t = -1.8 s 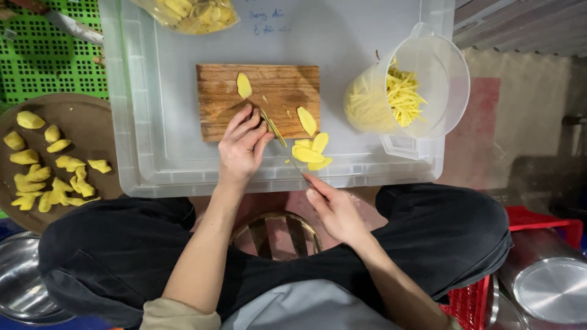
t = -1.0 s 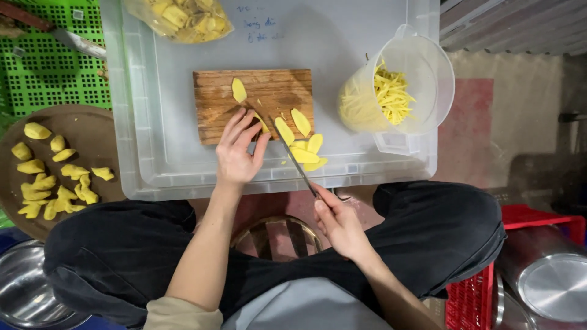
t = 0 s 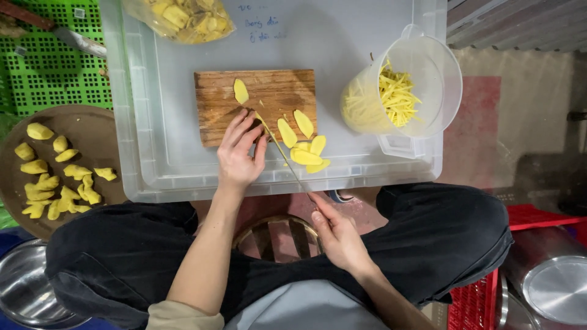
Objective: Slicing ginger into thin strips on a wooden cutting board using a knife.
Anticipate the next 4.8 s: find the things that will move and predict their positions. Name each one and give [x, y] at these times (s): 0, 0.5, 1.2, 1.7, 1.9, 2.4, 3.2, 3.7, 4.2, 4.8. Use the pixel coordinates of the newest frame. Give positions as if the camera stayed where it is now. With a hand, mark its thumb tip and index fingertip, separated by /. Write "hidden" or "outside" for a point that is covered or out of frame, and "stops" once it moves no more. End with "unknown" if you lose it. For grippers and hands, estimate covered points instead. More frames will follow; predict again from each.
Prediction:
long knife with red handle: [294, 174] [294, 174] [294, 176] [309, 168] [309, 169] [315, 177] [309, 175] [320, 166] [318, 165] [328, 166]
peeled ginger end piece: [260, 123] [259, 123] [260, 124] [263, 121] [264, 119] [273, 139] [233, 105] [221, 75] [200, 26] hidden
long oval ginger slice: [286, 133] [286, 133] [286, 133] [286, 133] [286, 133] [286, 133] [286, 133] [286, 133] [288, 127] [279, 117]
left hand: [268, 133]/[263, 127] [264, 134]/[263, 128] [265, 135]/[263, 128] [262, 134]/[255, 123] [265, 138]/[259, 125] [263, 148]/[273, 127] [237, 117]/[233, 113] [219, 93]/[214, 91] [174, 7]/outside [276, 126]/[272, 119]
right hand: [316, 215]/[310, 193] [315, 214]/[310, 191] [314, 216]/[309, 194] [324, 200]/[316, 184] [325, 200]/[317, 184] [328, 207]/[320, 188] [322, 208]/[316, 189] [332, 200]/[334, 181] [335, 200]/[344, 179] [341, 199]/[347, 180]

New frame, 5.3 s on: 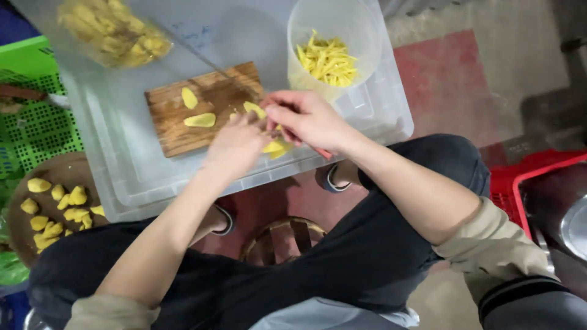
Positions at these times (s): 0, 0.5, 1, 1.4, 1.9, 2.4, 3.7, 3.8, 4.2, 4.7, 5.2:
long knife with red handle: [234, 82] [238, 78] [242, 65] [249, 62] [250, 59] [246, 60] [246, 65] [245, 65] [244, 67] [258, 77] [253, 90]
oval ginger slice: [254, 110] [254, 110] [254, 110] [254, 110] [254, 110] [257, 113] [214, 107] [214, 107] [214, 107] hidden hidden
broad ginger slice: [273, 145] [234, 126] [189, 106] [189, 106] [189, 106] [189, 106] [189, 106] [189, 106] [189, 106] [188, 108] [190, 104]
short oval ginger slice: [272, 133] [272, 133] [272, 133] [272, 133] [272, 133] [272, 133] [276, 140] [277, 137] [238, 118] hidden hidden
left hand: [266, 144]/[271, 143] [267, 137]/[271, 135] [273, 158]/[269, 144] [231, 126]/[230, 124] [236, 126]/[237, 121] [261, 133]/[257, 117] [267, 149]/[265, 147] [265, 146]/[263, 146] [242, 128]/[238, 115] [209, 126]/[178, 105] [202, 122]/[181, 107]
right hand: [271, 109]/[260, 103] [275, 108]/[264, 97] [279, 102]/[268, 90] [282, 97]/[271, 88] [286, 98]/[275, 87] [282, 97]/[272, 84] [282, 102]/[271, 89] [282, 102]/[271, 90] [283, 104]/[273, 92] [278, 104]/[275, 120] [269, 114]/[274, 124]

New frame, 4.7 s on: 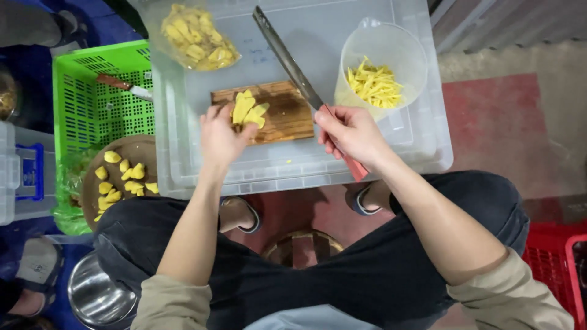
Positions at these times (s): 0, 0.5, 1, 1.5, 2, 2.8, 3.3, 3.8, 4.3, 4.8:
long knife with red handle: [305, 89] [297, 98] [304, 92] [310, 97] [322, 98] [305, 126] [294, 178] [292, 174] [285, 169] [290, 165]
wooden cutting board: [262, 113] [262, 113] [262, 113] [262, 113] [262, 112] [266, 138] stops
broad ginger slice: [241, 109] [243, 105] [233, 94] [270, 125] [274, 143] [274, 143] [274, 143] [274, 143] [275, 145] [280, 144]
left hand: [255, 128]/[233, 106] [249, 124]/[235, 108] [234, 106]/[228, 100] [272, 119]/[269, 105] [264, 97]/[266, 84] [273, 152]/[273, 134] [268, 154]/[272, 139] [271, 157]/[272, 144] [280, 159]/[278, 149] [280, 157]/[284, 150]
right hand: [319, 114]/[314, 128] [309, 123]/[312, 133] [312, 118]/[312, 131] [313, 119]/[312, 131] [321, 116]/[317, 122] [325, 135]/[322, 150] [325, 191]/[324, 200] [325, 191]/[323, 196] [313, 191]/[315, 182] [316, 190]/[322, 183]

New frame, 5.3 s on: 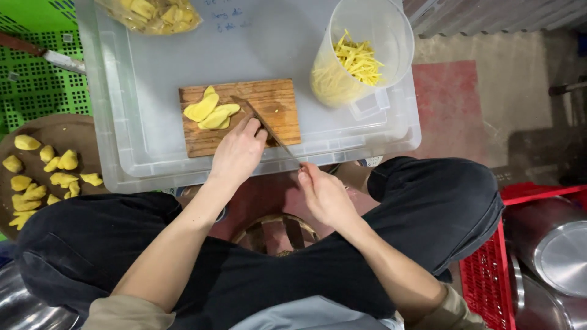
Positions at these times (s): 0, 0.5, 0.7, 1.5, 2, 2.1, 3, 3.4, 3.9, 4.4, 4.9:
long knife with red handle: [288, 152] [283, 152] [283, 150] [282, 152] [295, 139] [299, 137] [291, 178] stops
clear plastic pitcher of ginger strips: [360, 52] [360, 52] [360, 52] [360, 52] [360, 52] [360, 52] [364, 59] [258, 25] outside outside outside
left hand: [258, 136]/[259, 137] [258, 138]/[258, 140] [261, 139]/[259, 139] [262, 138]/[259, 142] [265, 137]/[262, 132] [265, 138]/[262, 133] [228, 161]/[226, 157] [168, 167]/[166, 160] [151, 180]/[152, 174] [158, 116]/[155, 107] outside
right hand: [302, 176]/[301, 168] [296, 177]/[296, 166] [298, 172]/[298, 161] [295, 171]/[296, 161] [301, 162]/[308, 146] [301, 161]/[309, 143] [374, 116]/[365, 125] [297, 107]/[287, 127] [54, 84]/[77, 118] outside outside

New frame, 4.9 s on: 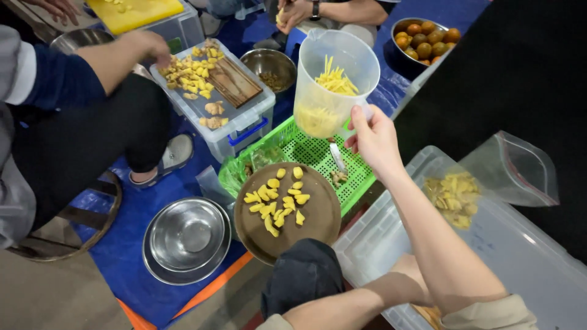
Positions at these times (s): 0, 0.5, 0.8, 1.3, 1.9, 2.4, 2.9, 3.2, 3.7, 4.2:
clear plastic pitcher of ginger strips: [334, 82] [297, 51] [281, 28] [275, 27] hidden hidden hidden hidden hidden hidden
left hand: [347, 144]/[339, 139] [231, 63]/[224, 60] [187, 16]/[180, 14] [155, 24]/[148, 19] outside/[469, 325] outside [446, 320]/[446, 314] outside outside outside
right hand: [357, 107]/[350, 124] [318, 63]/[313, 85] [297, 34]/[296, 48] [288, 21]/[286, 33] [366, 110]/[367, 89] outside outside outside outside outside

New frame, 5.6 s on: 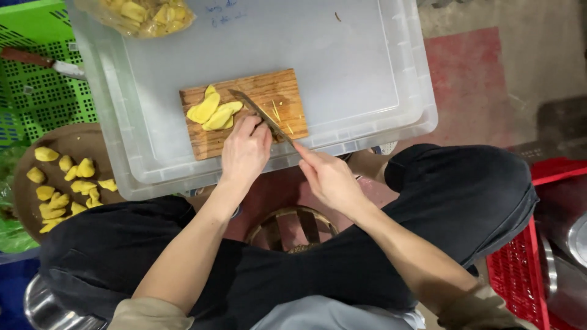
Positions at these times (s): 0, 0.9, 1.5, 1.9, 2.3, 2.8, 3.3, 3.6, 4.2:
long knife with red handle: [283, 134] [281, 135] [291, 145] [283, 137] [291, 132] [282, 136] [289, 132] [290, 143] [293, 136]
right hand: [301, 164]/[292, 145] [302, 163]/[291, 146] [313, 174]/[301, 156] [306, 165]/[295, 149] [315, 164]/[304, 146] [303, 163]/[291, 146] [315, 167]/[304, 149] [313, 171]/[301, 154] [315, 164]/[306, 149]

